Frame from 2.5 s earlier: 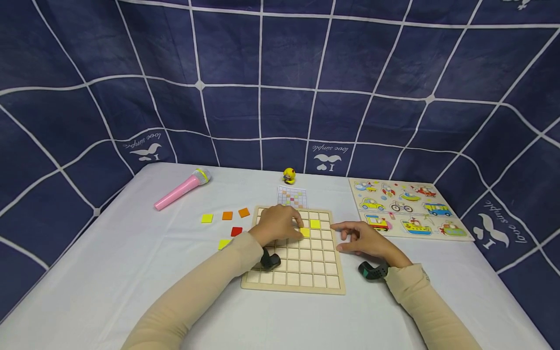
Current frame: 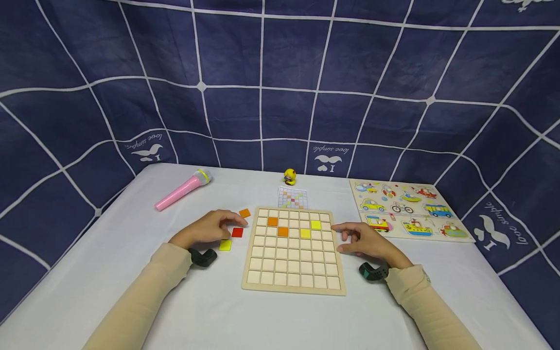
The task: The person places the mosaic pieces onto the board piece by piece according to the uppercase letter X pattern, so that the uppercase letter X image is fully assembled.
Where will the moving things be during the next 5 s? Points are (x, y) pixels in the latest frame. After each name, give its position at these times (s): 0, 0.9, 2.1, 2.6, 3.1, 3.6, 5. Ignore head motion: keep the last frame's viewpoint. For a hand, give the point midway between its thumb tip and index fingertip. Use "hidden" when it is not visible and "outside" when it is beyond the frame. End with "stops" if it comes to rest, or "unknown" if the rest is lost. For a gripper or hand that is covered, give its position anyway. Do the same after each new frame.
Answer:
red square tile: (237, 232) (243, 232) (269, 235) (283, 237) (296, 236) (293, 240) (294, 243)
left hand: (231, 233) (235, 235) (262, 240) (277, 242) (291, 242) (288, 244) (286, 246)

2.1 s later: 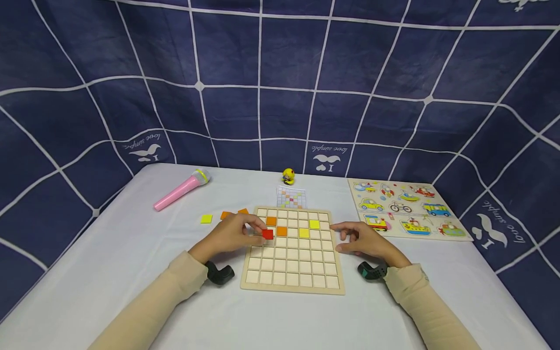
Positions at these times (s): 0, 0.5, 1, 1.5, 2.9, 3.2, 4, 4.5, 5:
red square tile: (268, 234) (282, 237) (295, 236) (292, 239) stops
left hand: (261, 240) (275, 242) (290, 241) (287, 243) (284, 246) (271, 243) (215, 217) (200, 215) (198, 221)

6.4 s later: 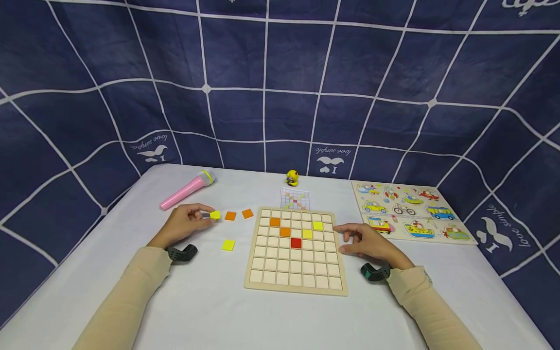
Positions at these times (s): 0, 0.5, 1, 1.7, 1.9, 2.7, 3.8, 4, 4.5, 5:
yellow square tile: (215, 215) (230, 217) (248, 226) (271, 233) (275, 238) (284, 250) stops
left hand: (207, 218) (222, 221) (241, 231) (264, 239) (270, 244) (280, 255) (280, 252) (276, 251) (254, 233) (234, 220)

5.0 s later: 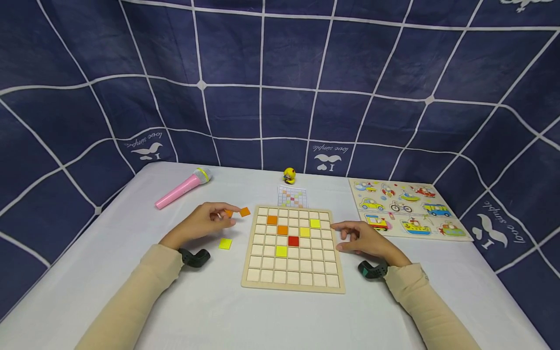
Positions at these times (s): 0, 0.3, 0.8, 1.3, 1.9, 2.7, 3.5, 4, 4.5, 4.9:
orange square tile: (228, 214) (228, 214) (228, 214) (227, 214) (226, 213) (237, 213) (262, 221) (281, 232) (296, 248) (304, 255)
left hand: (231, 219) (222, 214) (220, 215) (221, 217) (219, 216) (230, 216) (256, 226) (276, 239) (291, 253) (299, 260)

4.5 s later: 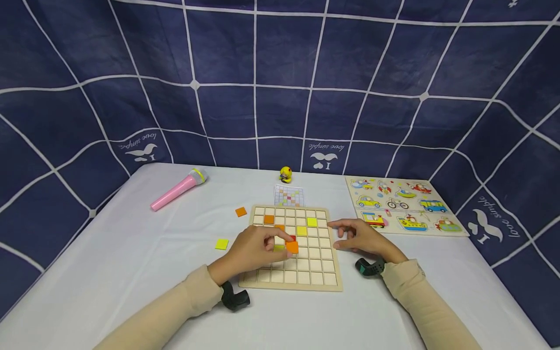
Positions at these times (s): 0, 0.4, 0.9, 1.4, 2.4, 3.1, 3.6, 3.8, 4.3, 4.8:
orange square tile: (292, 247) (301, 254) stops
left hand: (288, 252) (296, 259) (298, 257) (299, 255) (278, 257) (234, 239) (217, 242) (213, 244) (218, 248) (222, 247)

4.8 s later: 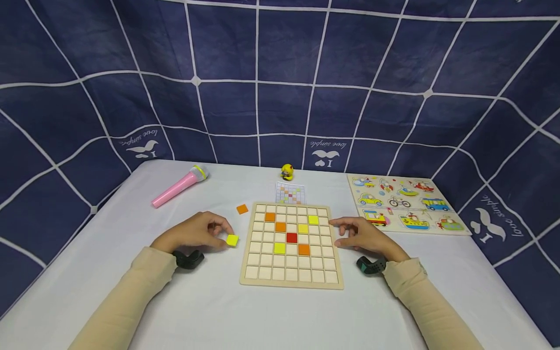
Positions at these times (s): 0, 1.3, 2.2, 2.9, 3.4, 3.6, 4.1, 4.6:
yellow square tile: (232, 240) (261, 260) (266, 258) stops
left hand: (223, 245) (252, 266) (258, 264) (258, 257) (241, 225) (237, 215) stops

